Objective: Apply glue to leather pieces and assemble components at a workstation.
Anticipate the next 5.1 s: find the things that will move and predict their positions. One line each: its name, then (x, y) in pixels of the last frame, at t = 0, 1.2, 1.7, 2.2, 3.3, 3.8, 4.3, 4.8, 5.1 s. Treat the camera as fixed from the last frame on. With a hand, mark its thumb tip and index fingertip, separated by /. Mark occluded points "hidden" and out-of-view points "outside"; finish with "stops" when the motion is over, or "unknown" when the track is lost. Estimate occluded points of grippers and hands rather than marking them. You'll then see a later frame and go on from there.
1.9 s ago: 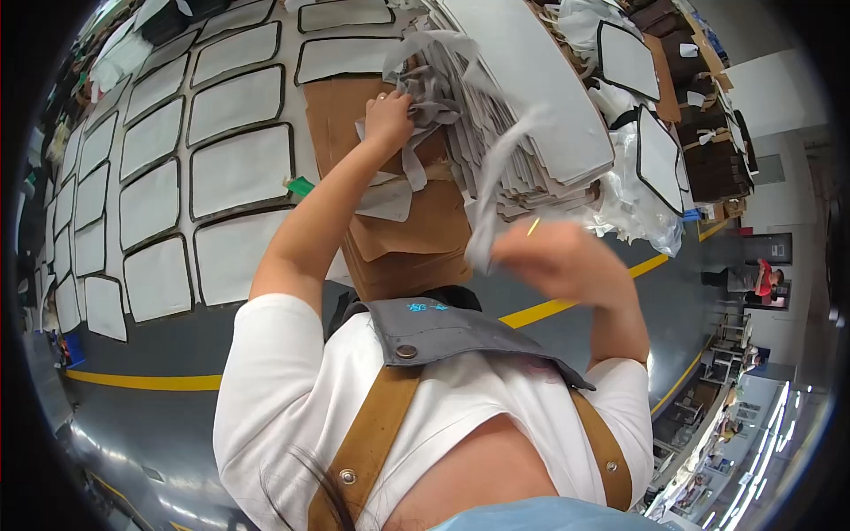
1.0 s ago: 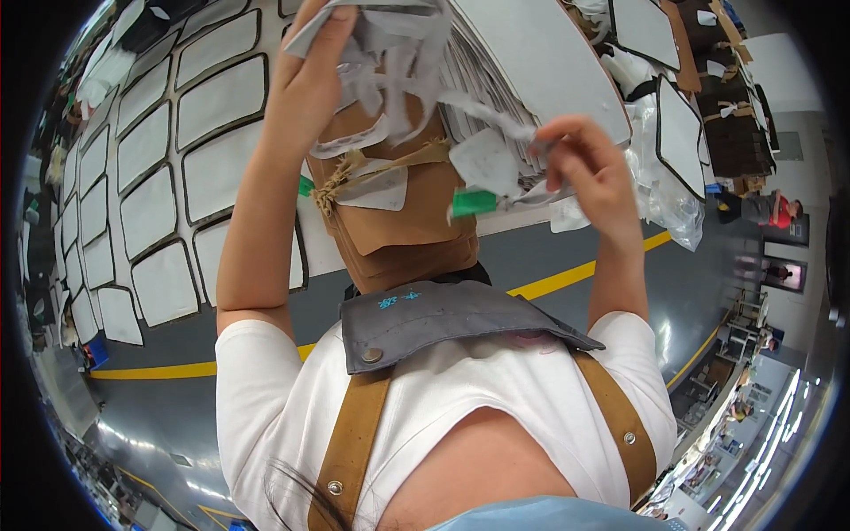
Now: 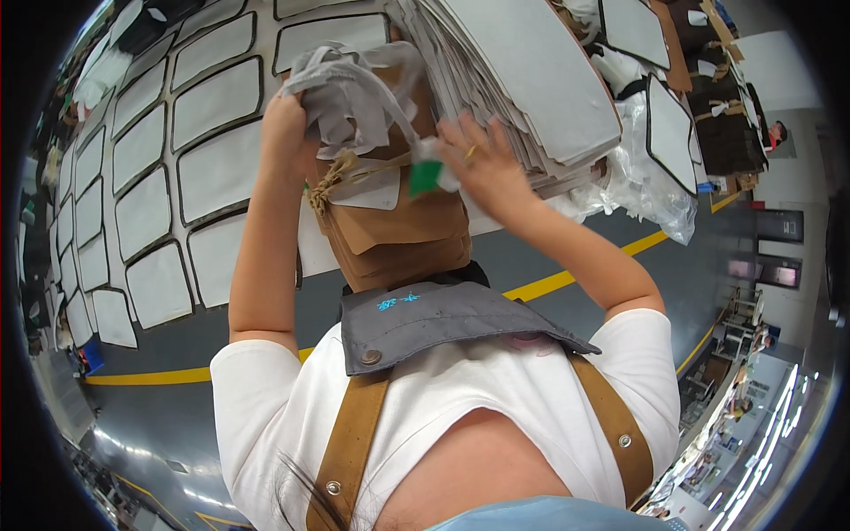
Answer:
bunch of grey fabric strips with green tag: (352, 100) (416, 132) (432, 138) (449, 138) (457, 141) (464, 124) (456, 113) (436, 113) (418, 112)
large pile of white-backed panels: (518, 93) (503, 58) (506, 61) (515, 73) (515, 70) (520, 66) (517, 63) (517, 81) (514, 95)
batch of white panels with brown leather edges: (547, 66) (535, 24) (529, 22) (551, 39) (552, 40) (545, 32) (539, 27) (551, 52) (543, 61)
left hand: (307, 82)/(326, 69) (505, 157)/(514, 134) (527, 145)/(539, 124) (428, 148)/(417, 127) (415, 159)/(413, 140) (414, 84)/(416, 71) (532, 137)/(522, 106) (497, 183)/(494, 147) (448, 182)/(436, 179)
right hand: (468, 174)/(447, 144) (557, 141)/(552, 122) (544, 153)/(538, 137) (545, 150)/(537, 134) (545, 150)/(538, 136) (559, 138)/(547, 124) (561, 139)/(549, 124) (535, 161)/(528, 144) (501, 173)/(496, 168)

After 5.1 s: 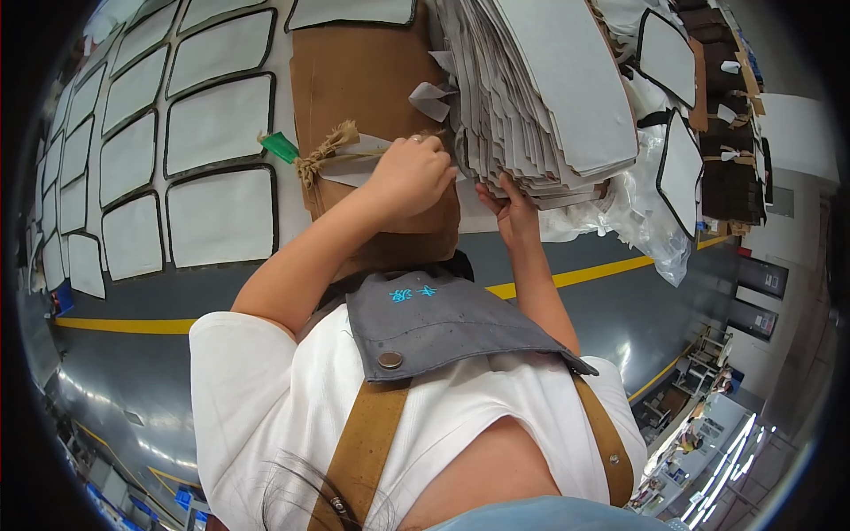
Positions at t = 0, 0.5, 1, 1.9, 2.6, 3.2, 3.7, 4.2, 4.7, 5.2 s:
batch of white panels with brown leather edges: (574, 73) (556, 49) (551, 34) (569, 2) (352, 422) (417, 491) (421, 506) (427, 527) outside outside
left hand: (449, 174)/(437, 169) (425, 173)/(424, 165) (334, 195)/(341, 189) (345, 241)/(349, 226) (284, 416)/(270, 358) (403, 509)/(379, 498) (421, 527)/(398, 522) outside outside outside
right hand: (504, 176)/(499, 169) (584, 82)/(588, 41) (555, 74)/(579, 52) outside (421, 423)/(396, 461) (372, 494)/(355, 489) (372, 501)/(368, 489) outside/(387, 525) outside outside

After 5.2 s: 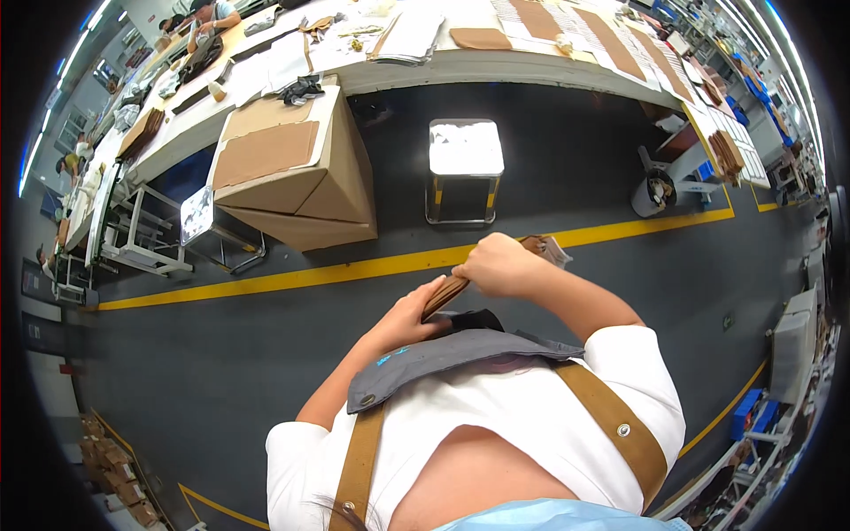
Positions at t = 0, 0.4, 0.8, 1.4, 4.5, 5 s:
batch of white panels with brown leather edges: (481, 271) (427, 155) (404, 79) (416, 45) (425, 44) (425, 49)
left hand: (447, 328)/(442, 280) (372, 194)/(383, 170) (358, 104)/(366, 90) (401, 60)/(404, 67) (383, 54)/(382, 58) (387, 56)/(381, 53)
right hand: (483, 281)/(473, 279) (455, 130)/(431, 129) (439, 44)/(423, 48) (417, 21)/(410, 18) (453, 61)/(461, 69) (479, 64)/(477, 53)

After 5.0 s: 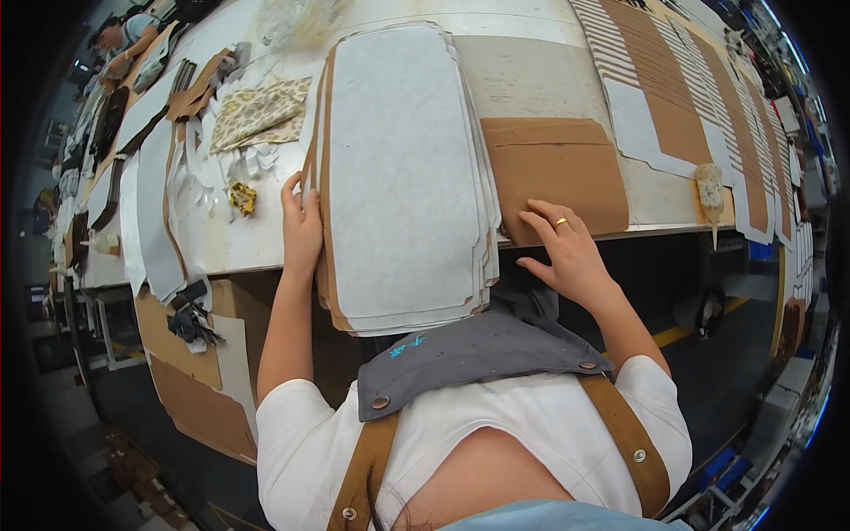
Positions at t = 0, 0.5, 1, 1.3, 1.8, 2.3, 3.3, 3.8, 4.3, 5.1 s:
translucent glue squeeze bottle: (709, 191) (709, 191) (709, 179) (727, 148) (495, 7) outside (333, 3) (335, 10) (321, 24) (321, 33)
left hand: (313, 192)/(303, 174) (280, 231)/(271, 214) (289, 210)/(291, 199) (299, 199)/(301, 187) (318, 183)/(322, 171) (382, 130)/(367, 96) (374, 120)/(365, 90) (371, 120)/(365, 94) unknown
right hand: (530, 251)/(532, 217) (620, 174)/(623, 158) (703, 173)/(714, 185) (725, 144)/(726, 148) (521, 12)/(505, 8) outside outside outside outside outside

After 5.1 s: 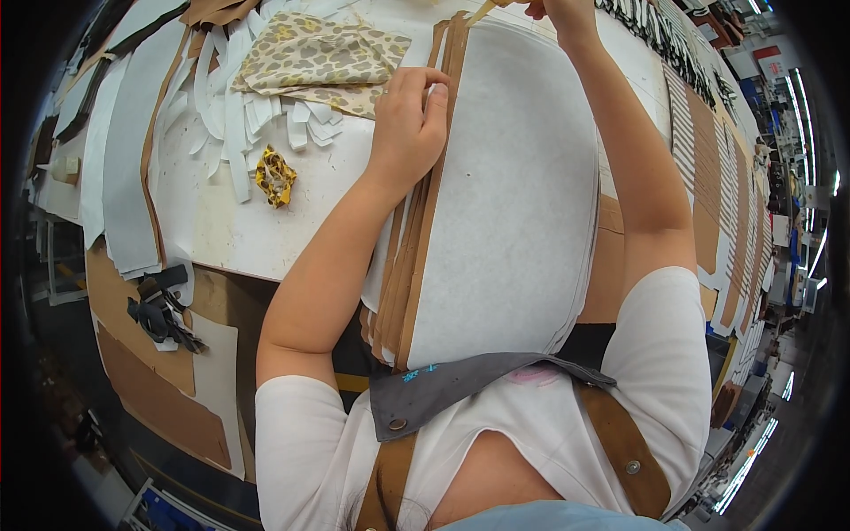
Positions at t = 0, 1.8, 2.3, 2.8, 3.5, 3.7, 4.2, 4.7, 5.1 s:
translucent glue squeeze bottle: (491, 5) (508, 98) (510, 170) (527, 143) (502, 229) (498, 249) (479, 306) (509, 345) (747, 188)
right hand: outside (522, 64)/(512, 69) (525, 128)/(503, 127) (551, 85)/(536, 77) (525, 176)/(511, 155) (519, 199)/(508, 180) (494, 280)/(498, 223) (493, 369)/(504, 295) (768, 205)/(758, 164)

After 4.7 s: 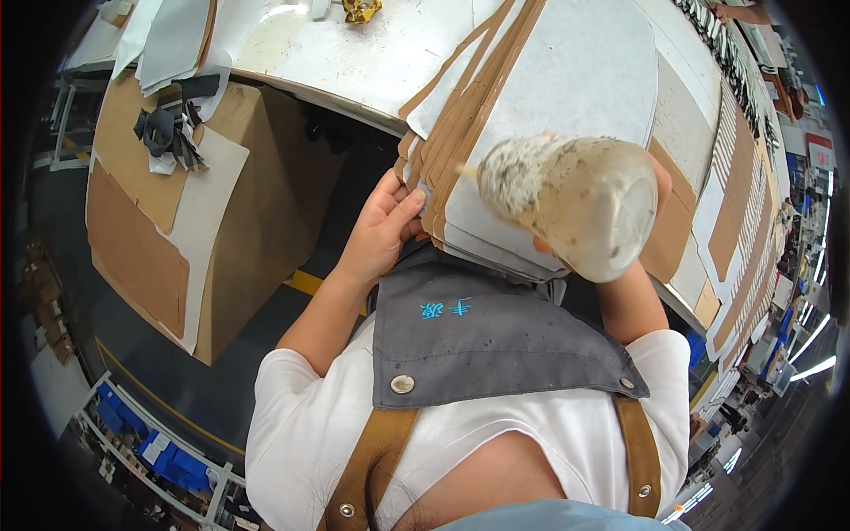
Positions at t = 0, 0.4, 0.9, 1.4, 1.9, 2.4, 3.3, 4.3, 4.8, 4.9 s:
translucent glue squeeze bottle: (568, 196) (783, 151) (698, 279) (713, 292) (713, 292) (713, 292) (713, 292) (713, 292) hidden hidden
brown leather piece: (672, 219) (672, 219) (672, 219) (675, 221) (715, 227) (777, 173) (697, 132) (705, 103) (697, 166) (694, 153)
left hand: (418, 189)/(427, 164) (405, 183)/(415, 169) (348, 105)/(354, 132) (439, 117)/(437, 137) (492, 126)/(490, 139) (574, 171)/(577, 168) (600, 23)/(589, 17) outside (584, 195)/(594, 181) (582, 194)/(587, 176)
right hand: (532, 241)/(567, 152) (798, 176)/(792, 153) (704, 258)/(722, 268) (618, 192)/(627, 188) (727, 216)/(725, 209) (822, 197)/(821, 178) (712, 106)/(675, 76) (672, 101)/(658, 85) (748, 185)/(749, 169) (751, 179)/(753, 163)

